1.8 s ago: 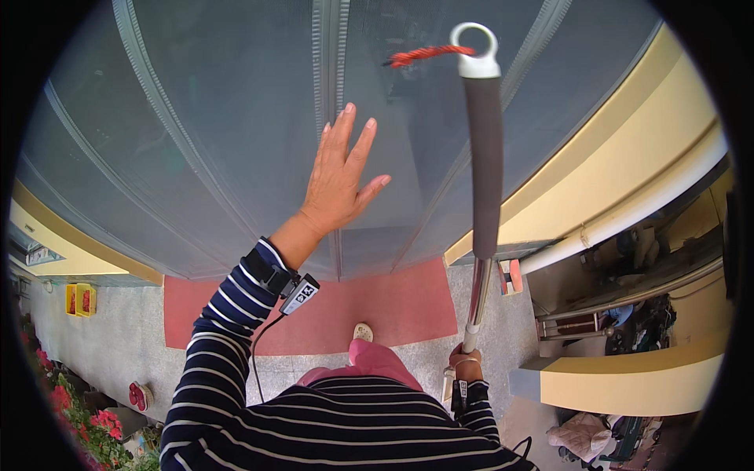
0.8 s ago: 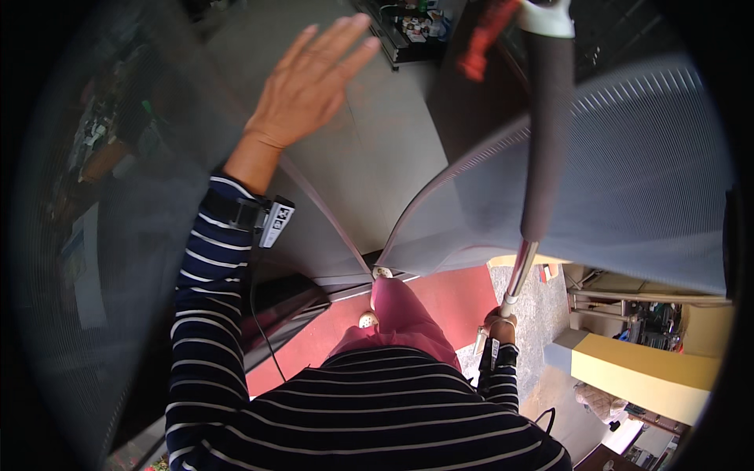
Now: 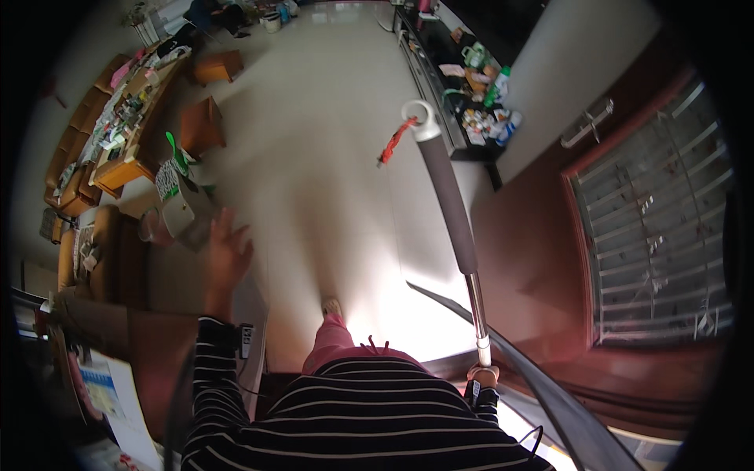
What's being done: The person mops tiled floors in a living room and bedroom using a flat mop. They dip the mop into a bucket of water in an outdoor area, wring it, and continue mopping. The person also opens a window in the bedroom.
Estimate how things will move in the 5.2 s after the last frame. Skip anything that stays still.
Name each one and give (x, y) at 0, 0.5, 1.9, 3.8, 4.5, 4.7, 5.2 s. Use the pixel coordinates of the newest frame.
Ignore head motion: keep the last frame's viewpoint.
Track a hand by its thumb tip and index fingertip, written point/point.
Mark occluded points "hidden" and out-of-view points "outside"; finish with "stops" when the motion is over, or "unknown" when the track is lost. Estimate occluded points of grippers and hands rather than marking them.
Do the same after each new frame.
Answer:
flat mop with grey foam grip: (482, 337) (424, 207) (344, 8) outside outside outside outside
left hand: (247, 241)/(244, 226) (410, 104)/(419, 85) outside outside outside outside outside
right hand: (488, 364)/(483, 362) (429, 273)/(427, 274) (363, 40)/(362, 40) outside outside outside outside

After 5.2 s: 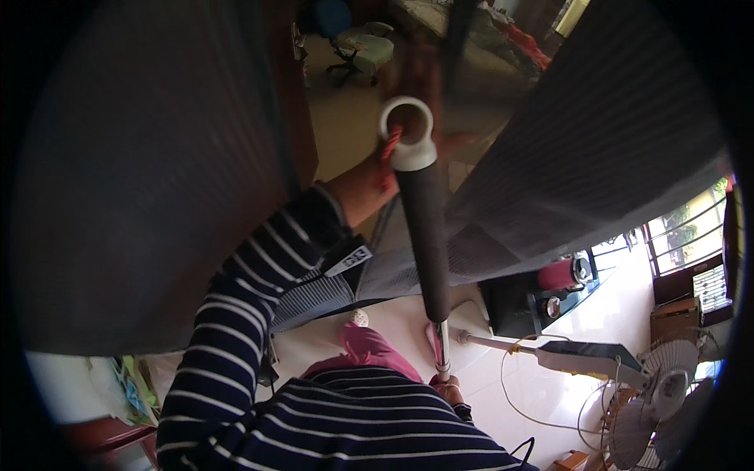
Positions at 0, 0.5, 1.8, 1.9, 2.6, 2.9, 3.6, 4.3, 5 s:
flat mop with grey foam grip: (442, 359) (432, 325) (442, 95) (439, 86) (450, 32) (474, 28) (529, 41) (570, 59) (596, 56)
dark striped mesh door curtain: (377, 177) (560, 215) (470, 265) (470, 265) (470, 265) hidden hidden hidden hidden
left hand: (476, 152)/(439, 65) (542, 164)/(555, 125) (472, 44)/(469, 47) (466, 38)/(464, 41) outside outside (524, 12)/(525, 12) (572, 39)/(571, 38) (592, 48)/(590, 48)
right hand: (431, 384)/(430, 388) (435, 334)/(429, 334) (415, 143)/(414, 147) (418, 132)/(415, 135) (451, 74)/(447, 74) (477, 63)/(474, 63) (529, 66)/(527, 65) (567, 77)/(564, 76) (583, 70)/(580, 69)

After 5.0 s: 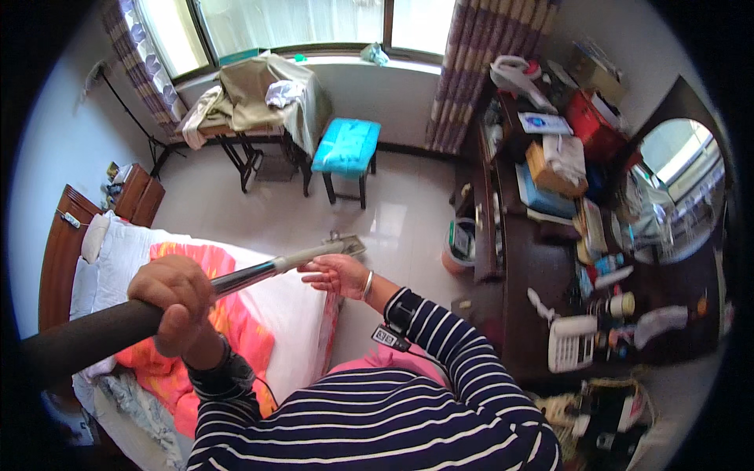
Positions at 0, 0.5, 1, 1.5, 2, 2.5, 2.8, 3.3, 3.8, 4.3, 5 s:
flat mop with grey foam grip: (280, 265) (293, 115) (286, 83) (313, 67) (295, 74) (299, 66) (299, 86) (313, 78) (298, 80) (312, 77) (299, 72)
dark-framed sliding window pane: (422, 26) (422, 26) (422, 26) (422, 26) outside outside outside outside outside outside (346, 10)
left hand: (179, 312)/(180, 316) (243, 103)/(236, 108) (257, 67)/(252, 71) (299, 59)/(297, 61) (302, 73)/(295, 73) (311, 66)/(301, 67) (304, 85)/(293, 83) (304, 71)/(298, 72) (302, 79)/(295, 79) (308, 75)/(300, 76) (297, 72)/(296, 72)
right hand: (317, 257)/(306, 262) (401, 93)/(395, 95) (407, 8)/(409, 8) outside outside outside outside outside outside outside (301, 37)/(295, 31)

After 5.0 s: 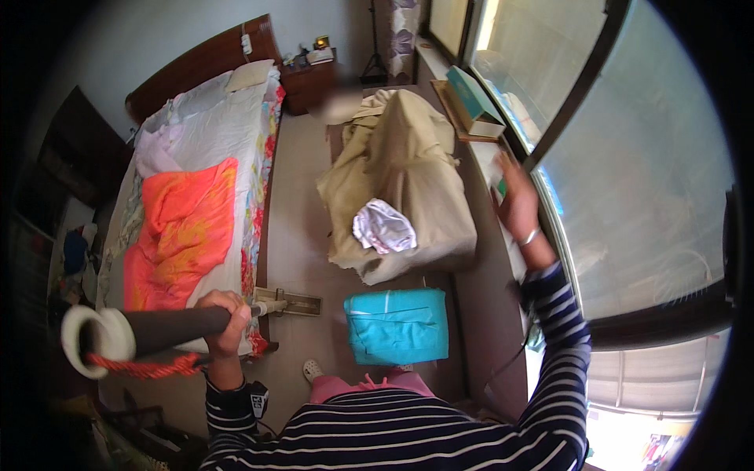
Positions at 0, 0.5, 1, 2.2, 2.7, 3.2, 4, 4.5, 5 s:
flat mop with grey foam grip: (251, 311) (151, 297) (202, 264) (267, 110) (315, 76) (331, 73) (323, 83) stops
left hand: (243, 309)/(232, 313) (120, 328)/(115, 327) (93, 284)/(127, 305) (236, 120)/(237, 123) (314, 97)/(313, 103) (329, 91)/(328, 95) (316, 100)/(325, 105) (328, 104)/(331, 107) (324, 102)/(323, 106)
right hand: (495, 185)/(497, 164) (252, 300)/(251, 315) (251, 253)/(245, 260) (268, 126)/(268, 128) (300, 94)/(295, 99) (311, 90)/(318, 93) (286, 87)/(304, 83) (293, 87)/(310, 83) (295, 89)/(308, 84)

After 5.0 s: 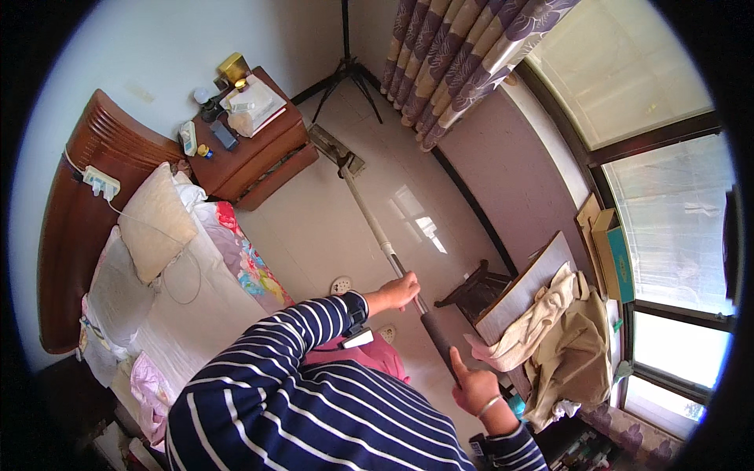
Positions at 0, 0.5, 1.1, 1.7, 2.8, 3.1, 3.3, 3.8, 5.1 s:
flat mop with grey foam grip: (390, 253) (398, 271) (384, 223) (375, 244) (431, 332) (427, 379) (435, 362) (445, 315) (379, 265)
left hand: (418, 287)/(413, 289) (422, 310)/(415, 308) (397, 257)/(394, 258) (386, 273)/(381, 273) (433, 360)/(427, 356) (425, 413)/(415, 409) (436, 389)/(430, 386) (440, 348)/(426, 317) (257, 344)/(263, 331)
right hand: (460, 386)/(456, 350) (442, 406)/(455, 371) (405, 351)/(400, 340) (405, 367)/(402, 369) (424, 453)/(419, 445) (423, 463)/(416, 452) (435, 470)/(421, 458) (434, 386)/(410, 381) (366, 257)/(363, 261)

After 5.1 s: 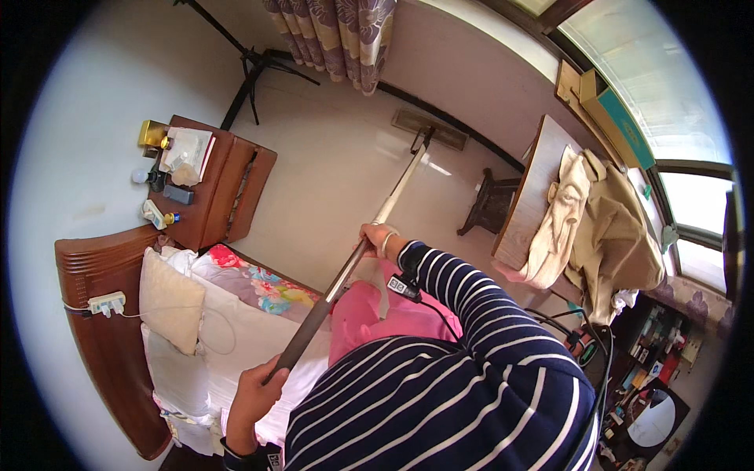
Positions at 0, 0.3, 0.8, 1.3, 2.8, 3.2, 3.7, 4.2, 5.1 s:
flat mop with grey foam grip: (368, 238) (357, 264) (296, 321) (344, 229) (308, 219) (355, 305) (391, 408) (334, 321) (401, 401)
left hand: (284, 375)/(286, 359) (276, 386)/(276, 370) (204, 440)/(201, 427) (231, 353)/(223, 336) (327, 381)/(312, 367) (385, 445)/(374, 435) outside (390, 432)/(383, 424) outside
right hand: (357, 231)/(358, 236) (352, 249)/(353, 256) (299, 299)/(300, 306) (355, 208)/(353, 213) (313, 204)/(317, 209) (364, 290)/(360, 284) (384, 389)/(391, 394) (323, 285)/(333, 286) (396, 386)/(399, 384)

